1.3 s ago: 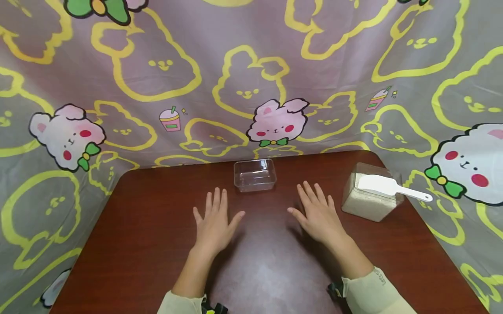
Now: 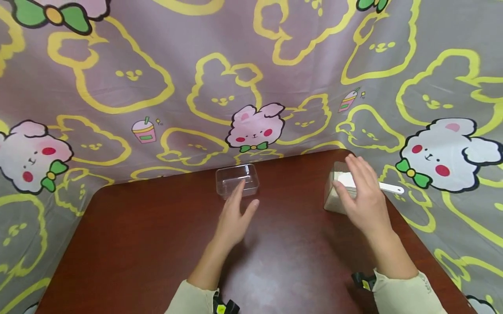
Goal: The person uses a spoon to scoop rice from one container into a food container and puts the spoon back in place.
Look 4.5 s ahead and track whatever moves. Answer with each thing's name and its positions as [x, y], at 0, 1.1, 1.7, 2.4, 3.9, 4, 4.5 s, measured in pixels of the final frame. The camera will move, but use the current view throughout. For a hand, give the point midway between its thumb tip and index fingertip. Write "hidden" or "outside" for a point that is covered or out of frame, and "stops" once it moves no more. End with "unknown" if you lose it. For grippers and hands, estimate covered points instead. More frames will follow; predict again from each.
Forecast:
square clear rice storage container: [336, 192] [336, 192] [336, 192] [355, 188] [272, 219] [267, 220] [249, 223]
white plastic scoop: [348, 181] [348, 181] [348, 181] [348, 181] [278, 208] [273, 211] [256, 215]
left hand: [251, 189] [310, 176] [329, 178] [336, 184] [252, 213] [248, 215] [235, 220]
right hand: [341, 171] [425, 180] [397, 188] [372, 186] [293, 210] [288, 211] [272, 219]

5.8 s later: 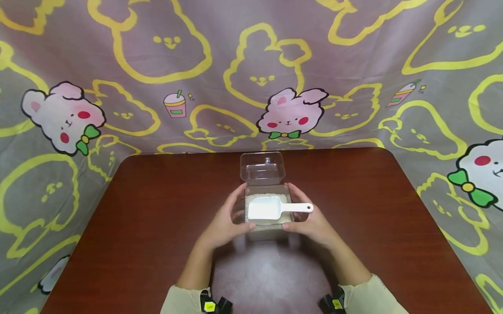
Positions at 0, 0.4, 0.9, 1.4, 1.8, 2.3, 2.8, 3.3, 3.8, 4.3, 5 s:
white plastic scoop: [272, 208] [272, 208] [272, 208] [270, 206] [268, 206] [266, 205] [270, 206] [274, 204] [278, 203] stops
left hand: [251, 205] [255, 205] [255, 205] [255, 205] [255, 202] [255, 202] [257, 202] [258, 202] [263, 201] [263, 201] unknown
right hand: [284, 206] [286, 206] [291, 201] [285, 205] [281, 205] [285, 205] [286, 205] [292, 202] [298, 201] stops

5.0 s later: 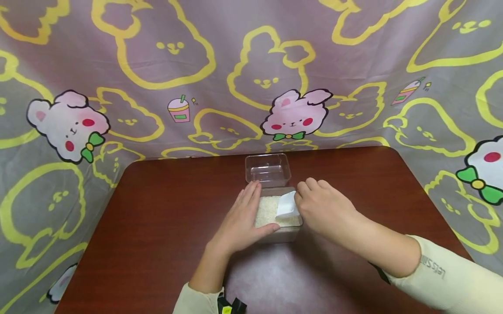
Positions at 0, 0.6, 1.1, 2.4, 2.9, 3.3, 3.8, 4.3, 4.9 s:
white plastic scoop: [288, 206] [280, 206] [272, 205] [286, 207] [288, 205] [290, 200] [293, 186] [290, 169] [278, 168]
right hand: [306, 200] [295, 203] [283, 206] [303, 210] [304, 208] [306, 203] [309, 190] [304, 171] [290, 169]

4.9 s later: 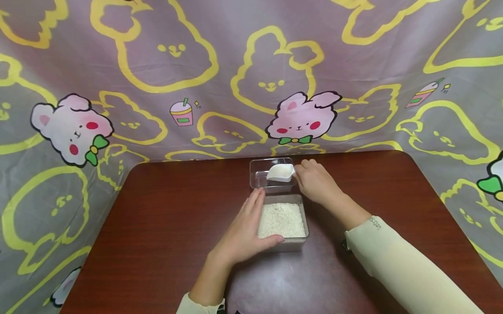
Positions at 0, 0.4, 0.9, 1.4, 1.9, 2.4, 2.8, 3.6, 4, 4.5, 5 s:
white plastic scoop: [283, 173] [277, 172] [281, 171] [288, 169] [301, 170] [301, 183] [297, 204] hidden hidden [282, 218] [284, 217]
right hand: [296, 175] [291, 172] [291, 167] [303, 170] [314, 175] [318, 186] [315, 199] [303, 210] [297, 218] [296, 217] [303, 216]

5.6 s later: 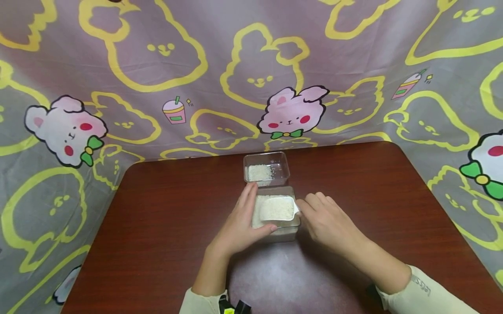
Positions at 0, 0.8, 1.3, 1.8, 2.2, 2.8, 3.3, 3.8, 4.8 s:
white plastic scoop: [282, 208] [285, 202] [288, 180] [279, 165] [277, 168] [280, 164] [283, 163] [290, 155] [279, 200]
right hand: [299, 208] [302, 203] [303, 184] [292, 169] [292, 170] [292, 162] [297, 165] [302, 159] [293, 197]

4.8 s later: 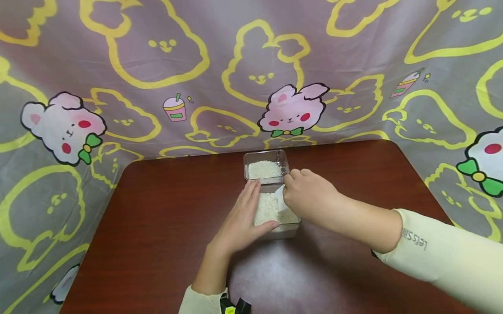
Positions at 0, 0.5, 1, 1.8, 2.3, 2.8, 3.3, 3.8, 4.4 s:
white plastic scoop: [281, 197] [276, 202] [273, 206] [275, 207] [279, 204] [285, 201] [288, 197] [288, 186] [282, 162]
right hand: [295, 194] [283, 207] [280, 207] [289, 206] [295, 203] [299, 200] [303, 198] [303, 188] [297, 164]

